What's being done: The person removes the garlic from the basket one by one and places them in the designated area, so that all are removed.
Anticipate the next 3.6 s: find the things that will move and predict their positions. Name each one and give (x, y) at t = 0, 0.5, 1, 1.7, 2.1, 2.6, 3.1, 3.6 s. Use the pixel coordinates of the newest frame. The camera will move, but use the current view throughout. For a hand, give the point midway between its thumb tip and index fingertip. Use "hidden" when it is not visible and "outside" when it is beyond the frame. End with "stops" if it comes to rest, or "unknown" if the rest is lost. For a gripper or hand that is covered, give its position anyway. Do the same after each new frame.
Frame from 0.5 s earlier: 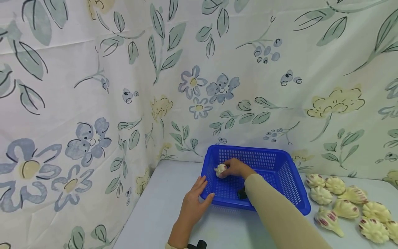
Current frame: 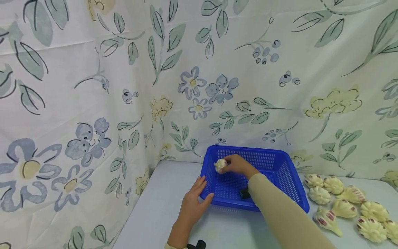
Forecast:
white garlic bulb with purple streaks: (221, 165) (231, 160) (251, 155) (305, 165) (330, 183) (347, 211) (348, 227) hidden
right hand: (221, 168) (230, 161) (250, 158) (306, 166) (332, 182) (352, 209) (353, 225) unknown

